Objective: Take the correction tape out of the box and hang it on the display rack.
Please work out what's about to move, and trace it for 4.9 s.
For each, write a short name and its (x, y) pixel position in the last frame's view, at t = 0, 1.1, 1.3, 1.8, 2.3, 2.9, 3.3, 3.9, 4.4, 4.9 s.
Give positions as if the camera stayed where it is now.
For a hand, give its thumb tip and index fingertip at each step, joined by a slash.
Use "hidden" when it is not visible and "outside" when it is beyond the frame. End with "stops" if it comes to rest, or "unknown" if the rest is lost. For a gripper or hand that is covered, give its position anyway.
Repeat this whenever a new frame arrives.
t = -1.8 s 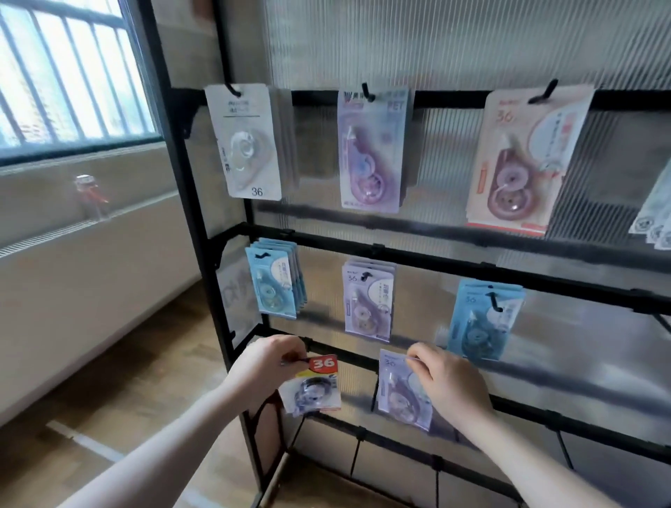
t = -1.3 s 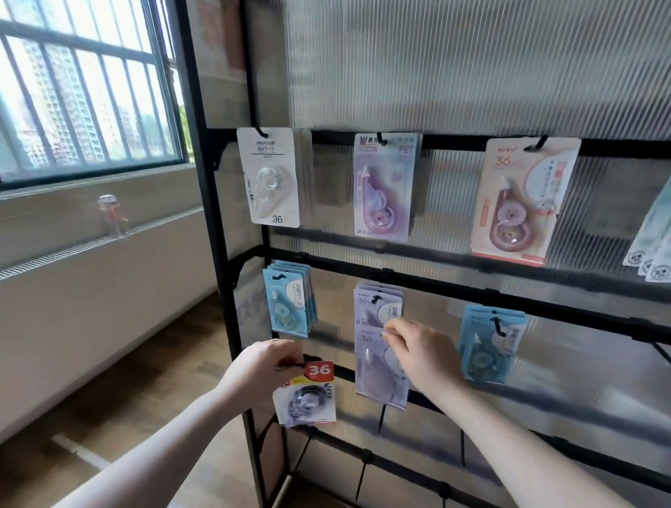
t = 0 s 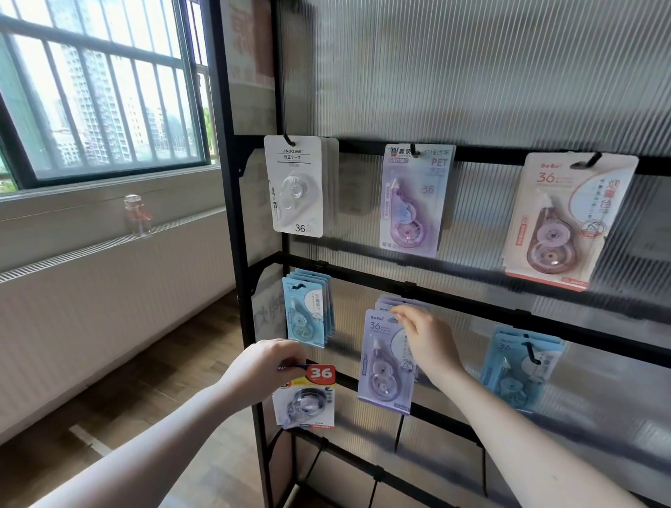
purple correction tape pack: (387, 361) (392, 340) stops
red and blue 36 correction tape pack: (306, 397) (332, 389) (355, 396) (504, 412) outside outside outside outside stops
left hand: (308, 369)/(303, 365) (333, 361)/(331, 354) (357, 363)/(354, 356) (505, 372)/(498, 364) outside outside outside outside (610, 468)/(591, 416) outside/(450, 500)
right hand: (400, 313)/(393, 307) (446, 324)/(447, 311) (487, 340)/(492, 325) outside outside outside outside outside outside outside

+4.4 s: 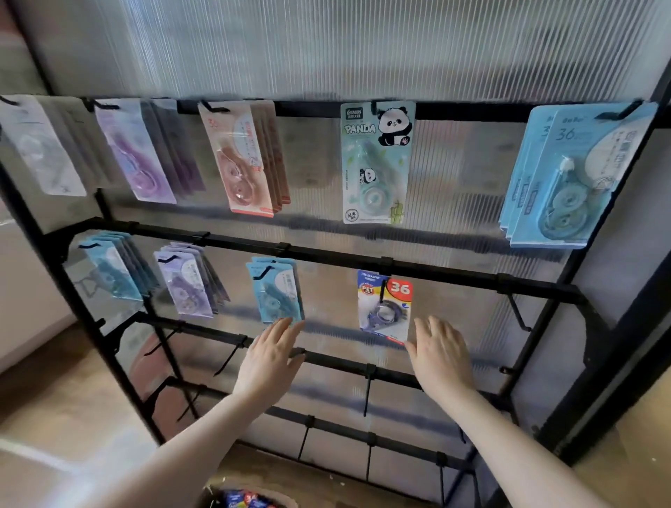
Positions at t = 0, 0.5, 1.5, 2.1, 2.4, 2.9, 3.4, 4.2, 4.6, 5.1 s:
red and blue 36 correction tape pack: hidden outside outside outside outside outside outside (177, 499) (157, 441) (128, 376)
light blue correction tape pack: hidden outside outside outside outside outside outside (228, 472) (224, 423) (210, 355)
left hand: (304, 353)/(301, 319) (219, 438)/(220, 406) outside outside outside outside outside (180, 494)/(180, 498) (161, 429)/(164, 428) (136, 362)/(149, 360)
right hand: (410, 355)/(421, 334) (324, 422)/(335, 398) outside outside outside outside outside (237, 453)/(241, 460) (233, 404)/(237, 407) (221, 344)/(219, 341)

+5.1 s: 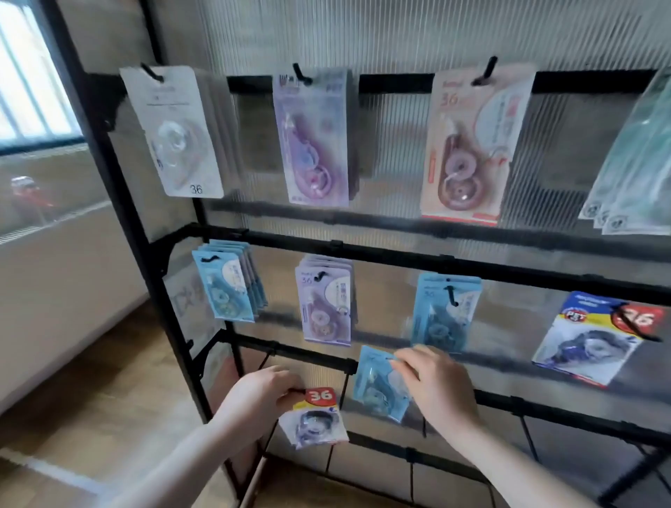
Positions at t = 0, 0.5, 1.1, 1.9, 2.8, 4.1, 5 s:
red and blue 36 correction tape pack: (313, 418) (371, 373) (406, 355) (424, 351) outside (635, 341) (629, 345)
light blue correction tape pack: (381, 384) (443, 328) (454, 341) (458, 314) stops
left hand: (309, 396)/(305, 389) (358, 341)/(351, 338) (379, 324)/(377, 318) (410, 313)/(407, 306) outside/(654, 319) (612, 310)/(614, 305) (507, 414)/(486, 372)
right hand: (394, 370)/(396, 367) (455, 297)/(452, 296) (465, 294)/(449, 284) (532, 320)/(531, 303) outside outside (635, 458)/(639, 425)

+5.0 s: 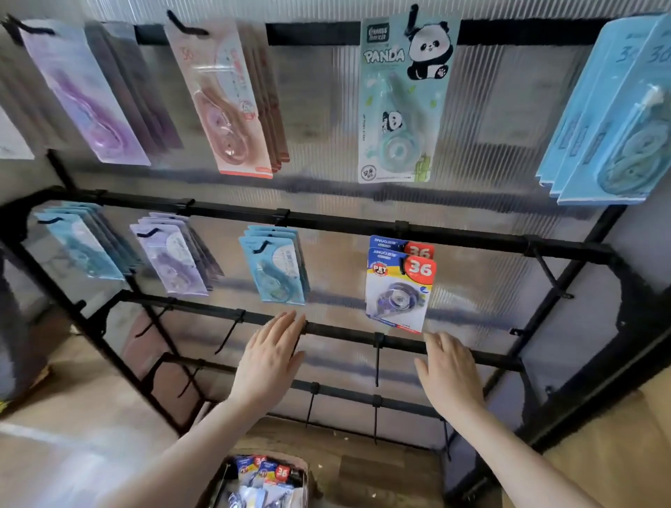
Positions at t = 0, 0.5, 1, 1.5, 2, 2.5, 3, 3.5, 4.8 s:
red and blue 36 correction tape pack: hidden outside outside outside outside outside outside outside (272, 495)
left hand: (303, 351)/(300, 318) (207, 427)/(207, 400) (159, 502)/(166, 471) outside outside outside outside outside outside
right hand: (419, 377)/(426, 351) (312, 408)/(321, 381) (267, 489)/(276, 462) outside outside outside outside outside outside/(286, 503)

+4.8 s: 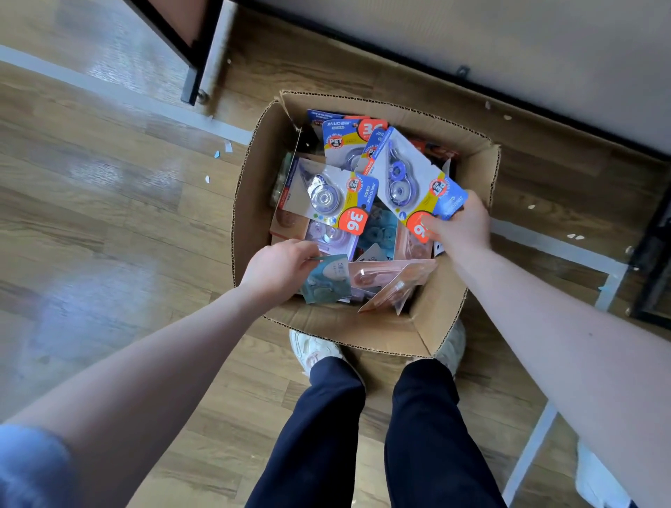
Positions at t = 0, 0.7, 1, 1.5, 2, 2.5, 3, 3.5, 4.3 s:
light blue correction tape pack: (326, 280) (332, 231) (346, 135) hidden hidden hidden hidden hidden hidden
red and blue 36 correction tape pack: (412, 185) (467, 153) (636, 61) hidden hidden hidden hidden hidden hidden
left hand: (316, 255)/(315, 252) (320, 197)/(313, 203) (327, 64)/(317, 76) unknown
right hand: (418, 217)/(437, 202) (508, 161)/(517, 183) outside unknown

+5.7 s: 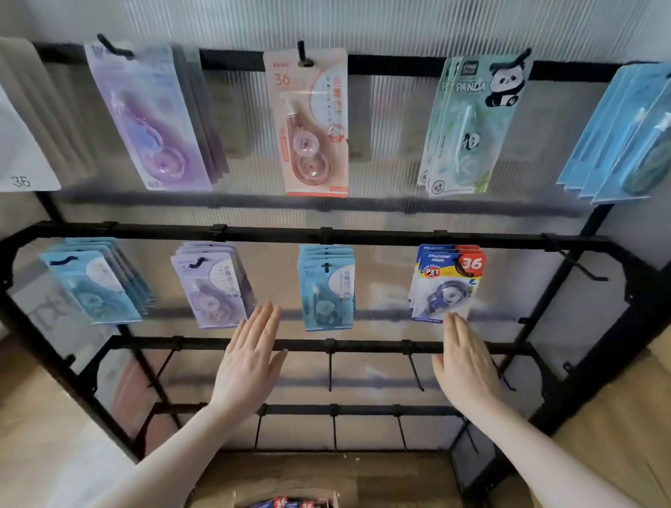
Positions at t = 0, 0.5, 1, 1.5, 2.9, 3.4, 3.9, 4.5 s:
red and blue 36 correction tape pack: hidden outside outside outside outside outside outside (253, 499)
pink correction tape pack: hidden outside outside outside outside outside outside (309, 483)
left hand: (282, 348)/(275, 307) (232, 430)/(228, 392) outside/(223, 502) outside outside outside outside (247, 496)/(245, 489)
right hand: (440, 378)/(450, 330) (348, 417)/(357, 377) outside/(335, 480) outside outside outside outside (318, 468)/(319, 464)

